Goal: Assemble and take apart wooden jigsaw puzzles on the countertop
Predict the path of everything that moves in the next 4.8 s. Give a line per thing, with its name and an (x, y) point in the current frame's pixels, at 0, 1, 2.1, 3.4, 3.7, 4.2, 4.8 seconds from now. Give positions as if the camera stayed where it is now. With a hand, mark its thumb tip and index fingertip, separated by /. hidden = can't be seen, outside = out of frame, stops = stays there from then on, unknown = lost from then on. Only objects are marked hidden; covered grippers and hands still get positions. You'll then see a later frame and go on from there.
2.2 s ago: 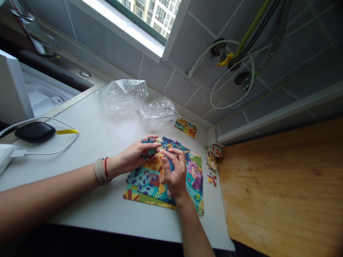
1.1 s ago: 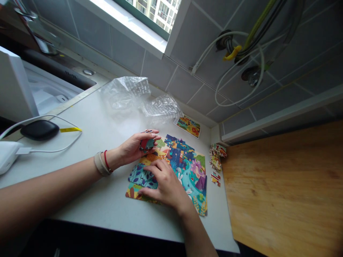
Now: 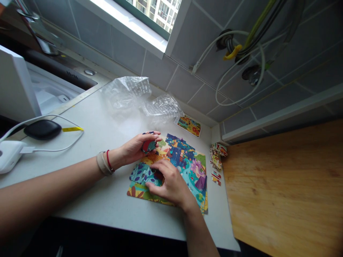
stack of jigsaw pieces: (150, 143) (149, 143) (149, 144) (149, 146) (156, 155) (157, 155) (153, 147)
princess and castle jigsaw puzzle: (177, 170) (178, 172) (178, 172) (185, 173) stops
left hand: (158, 138)/(160, 134) (158, 137)/(159, 132) (159, 138)/(160, 134) (162, 137)/(161, 137) (165, 140)/(167, 149) (172, 161)/(171, 155) (165, 150)/(164, 139)
right hand: (148, 184)/(148, 169) (135, 182)/(138, 165) (132, 186)/(134, 167) (161, 162)/(163, 158) (168, 157)/(171, 154) (164, 161)/(162, 147) (176, 155)/(173, 149)

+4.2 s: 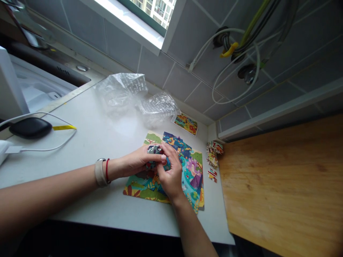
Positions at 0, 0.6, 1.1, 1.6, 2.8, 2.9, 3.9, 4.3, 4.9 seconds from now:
stack of jigsaw pieces: (154, 153) (150, 145) (150, 145) stops
princess and castle jigsaw puzzle: (183, 169) (183, 169) (179, 173) (171, 175) (180, 169) (179, 169) (179, 167) (180, 167) (181, 170)
left hand: (168, 159)/(167, 153) (161, 148)/(160, 137) (161, 149)/(161, 138) (157, 131)/(160, 140) (160, 151)/(163, 145) (160, 150)/(163, 145) (159, 149)/(162, 144) (159, 149)/(161, 141) (161, 143)/(161, 141)
right hand: (160, 159)/(159, 145) (173, 152)/(170, 147) (150, 187)/(154, 174) (160, 170)/(160, 158) (166, 193)/(165, 178) (170, 192)/(166, 180) (161, 173)/(165, 165) (165, 171)/(161, 160) (175, 158)/(174, 150)

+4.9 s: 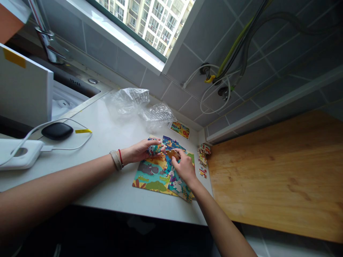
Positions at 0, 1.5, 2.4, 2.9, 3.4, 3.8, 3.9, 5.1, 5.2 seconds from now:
left hand: (163, 143)/(163, 143) (162, 147)/(165, 141) (163, 148)/(165, 142) (166, 149)/(168, 146) (159, 144)/(160, 140) stops
right hand: (173, 156)/(172, 151) (175, 190)/(171, 175) (181, 177)/(174, 167) (165, 156)/(162, 138) (168, 166)/(171, 149) (164, 174)/(169, 155) (164, 174)/(168, 155) (177, 176)/(175, 169) (176, 182)/(175, 171)

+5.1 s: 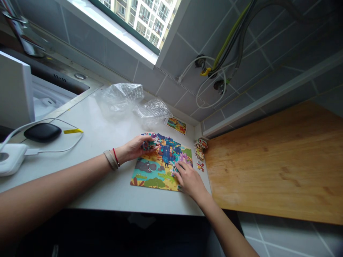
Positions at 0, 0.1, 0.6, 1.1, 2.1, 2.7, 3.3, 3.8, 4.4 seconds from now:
left hand: (155, 141)/(154, 136) (155, 141)/(155, 137) (155, 142)/(155, 138) (160, 141)/(161, 141) (154, 138)/(154, 132) (157, 133)/(154, 133) (156, 137)/(156, 132) (155, 136)/(154, 132) (154, 136)/(153, 132)
right hand: (176, 172)/(174, 165) (175, 177)/(174, 167) (181, 171)/(176, 160) (169, 146)/(165, 141) (158, 154)/(159, 142) (159, 154)/(160, 142) (157, 143)/(159, 131) (160, 154)/(161, 142) (161, 142)/(162, 133)

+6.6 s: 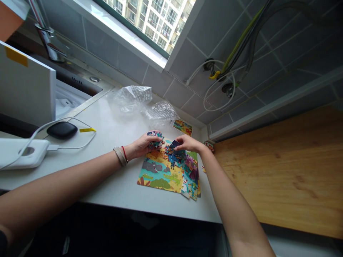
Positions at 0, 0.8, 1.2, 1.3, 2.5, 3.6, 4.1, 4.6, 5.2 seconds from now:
stack of jigsaw pieces: (155, 141) (157, 140) (161, 142) (160, 141) (158, 137) (159, 138) (165, 143) (166, 146) (163, 146)
left hand: (162, 140)/(159, 134) (166, 143)/(161, 135) (169, 150)/(164, 137) (169, 150)/(163, 137) (164, 140)/(159, 131) (166, 142)/(160, 132) (168, 153)/(166, 134) (170, 160)/(167, 137) (167, 156)/(162, 129)
right hand: (173, 151)/(175, 148) (171, 155)/(172, 151) (167, 154)/(165, 149) (165, 154)/(164, 149) (178, 147)/(176, 138) (170, 148)/(172, 136) (169, 149)/(167, 136) (163, 156)/(169, 136) (160, 155)/(167, 137)

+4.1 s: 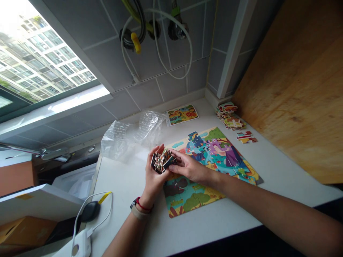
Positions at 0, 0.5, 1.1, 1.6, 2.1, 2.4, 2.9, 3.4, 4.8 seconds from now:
stack of jigsaw pieces: (162, 161) (167, 162) (166, 162) (170, 164) (173, 168) (172, 168) (175, 164) (186, 141) hidden
clear plastic bag: (150, 128) (150, 128) (150, 128) (150, 128) (150, 128) (150, 128) (150, 128) (162, 141) (141, 171)
left hand: (173, 167)/(160, 149) (179, 176)/(162, 151) (177, 170)/(154, 145) (179, 174)/(162, 148) (182, 183)/(156, 147) (178, 187)/(160, 145) (161, 135)/(153, 122) (144, 156)/(152, 147) (177, 190)/(176, 192)
right hand: (166, 168)/(163, 148) (168, 178)/(165, 146) (169, 175)/(163, 150) (172, 179)/(162, 151) (171, 186)/(165, 159) (170, 182)/(166, 161) (172, 184)/(168, 159) (179, 155)/(181, 135) unknown

